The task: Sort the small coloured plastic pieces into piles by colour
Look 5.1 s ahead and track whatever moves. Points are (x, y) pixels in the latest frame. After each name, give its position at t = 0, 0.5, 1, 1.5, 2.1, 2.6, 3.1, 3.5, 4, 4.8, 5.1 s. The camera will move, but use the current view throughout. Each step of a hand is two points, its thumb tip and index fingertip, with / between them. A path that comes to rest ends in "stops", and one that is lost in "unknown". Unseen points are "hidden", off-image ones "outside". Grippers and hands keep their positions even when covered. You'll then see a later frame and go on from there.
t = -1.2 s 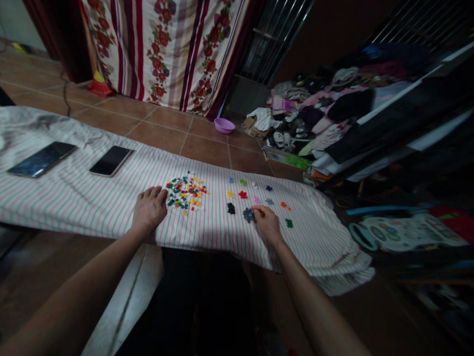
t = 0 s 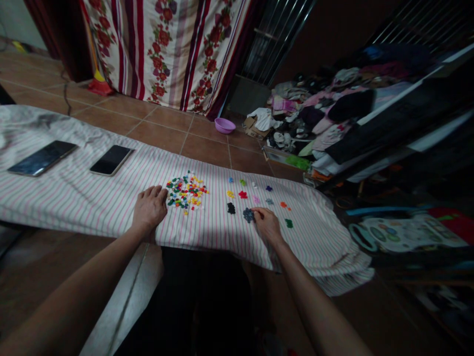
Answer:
small tan plastic piece: hidden hidden hidden hidden hidden hidden hidden (168, 190) (176, 183) (221, 193) (249, 204)
right hand: (256, 213)/(250, 212) (256, 212)/(251, 212) (255, 212)/(250, 211) (254, 210)/(250, 210) (225, 203)/(220, 204) (185, 197)/(181, 196) (170, 193)/(168, 193) (170, 192)/(168, 194) (178, 186)/(176, 186) (223, 197)/(220, 195) (249, 208)/(247, 205)

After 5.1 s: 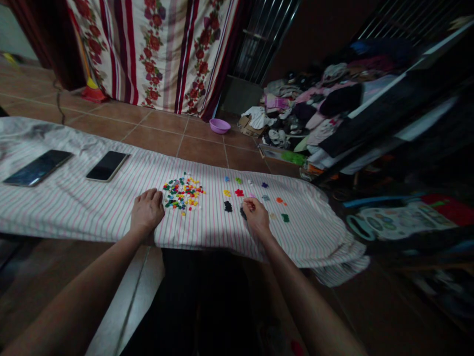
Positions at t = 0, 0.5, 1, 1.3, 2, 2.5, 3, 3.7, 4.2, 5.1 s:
small tan plastic piece: (244, 201) (283, 217) (276, 219) (274, 218) (275, 218) hidden hidden hidden hidden hidden
small light grey plastic piece: hidden hidden hidden hidden hidden hidden hidden hidden (176, 182) (197, 179)
right hand: (245, 205)/(243, 202) (286, 221)/(284, 219) (278, 222)/(276, 220) (277, 221)/(276, 218) (278, 222)/(276, 217) (286, 223)/(285, 217) (237, 194)/(233, 191) (180, 182)/(175, 185) (177, 183)/(176, 184) (199, 183)/(195, 183)

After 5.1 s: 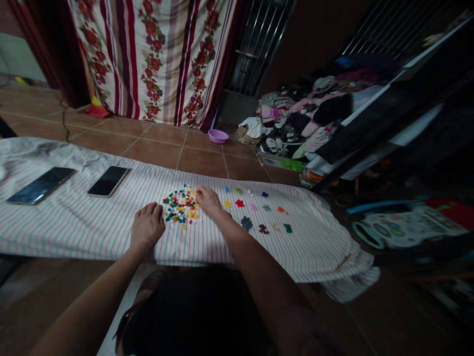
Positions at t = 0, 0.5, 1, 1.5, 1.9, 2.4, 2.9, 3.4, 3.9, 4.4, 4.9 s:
small light grey plastic piece: (196, 191) (249, 200) (271, 210) (269, 209) (266, 210) (262, 207) hidden hidden hidden hidden hidden
right hand: (198, 195)/(195, 195) (251, 204)/(248, 203) (274, 214)/(272, 213) (272, 213)/(268, 210) (269, 214)/(265, 213) (266, 209)/(262, 208) (227, 204)/(221, 203) (189, 232)/(188, 216) (179, 228)/(176, 214) (178, 226)/(175, 212) (173, 223)/(171, 212)

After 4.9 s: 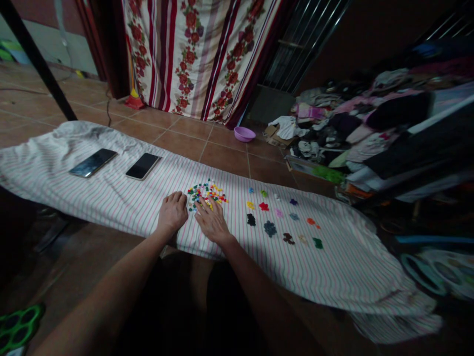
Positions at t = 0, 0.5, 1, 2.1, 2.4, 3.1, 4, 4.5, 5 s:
small light grey plastic piece: hidden hidden hidden hidden hidden hidden (199, 190) (212, 195) (242, 205)
right hand: (196, 214)/(194, 203) (198, 212)/(198, 201) (200, 210)/(200, 201) (201, 210)/(200, 199) (202, 210)/(201, 200) (201, 197)/(198, 191) (199, 192)/(198, 192) (212, 199)/(210, 196) (242, 210)/(239, 205)

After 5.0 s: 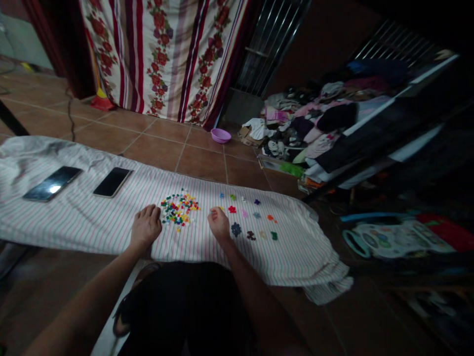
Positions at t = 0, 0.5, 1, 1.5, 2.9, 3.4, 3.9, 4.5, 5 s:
small light grey plastic piece: (212, 211) (255, 216) (260, 220) (259, 218) hidden hidden hidden hidden hidden
small light grey plastic piece: hidden hidden hidden hidden hidden hidden (168, 200) (174, 199) (192, 199)
right hand: (211, 215)/(209, 211) (257, 221)/(254, 217) (264, 223)/(260, 220) (263, 222)/(259, 220) (181, 205)/(178, 204) (171, 202)/(169, 203) (170, 199)/(170, 202) (176, 198)/(174, 199) (191, 201)/(190, 201)

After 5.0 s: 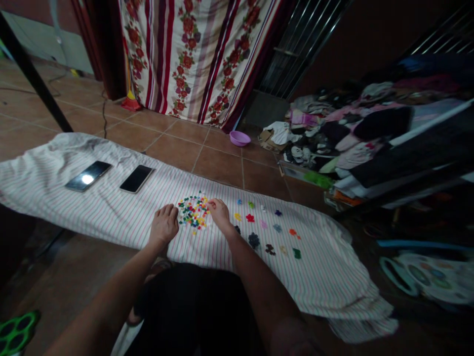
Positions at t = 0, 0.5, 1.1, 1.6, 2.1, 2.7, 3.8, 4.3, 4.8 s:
small light grey plastic piece: (209, 203) (233, 208) (275, 226) (284, 233) (282, 232) hidden hidden hidden hidden
small plastic piece: hidden hidden hidden hidden hidden hidden hidden (189, 208) (216, 223)
right hand: (209, 205)/(207, 205) (233, 210)/(231, 209) (277, 230)/(274, 226) (288, 237)/(283, 233) (286, 236)/(281, 234) (277, 226)/(273, 222) (190, 214)/(189, 215) (190, 214)/(186, 212) (218, 228)/(213, 224)

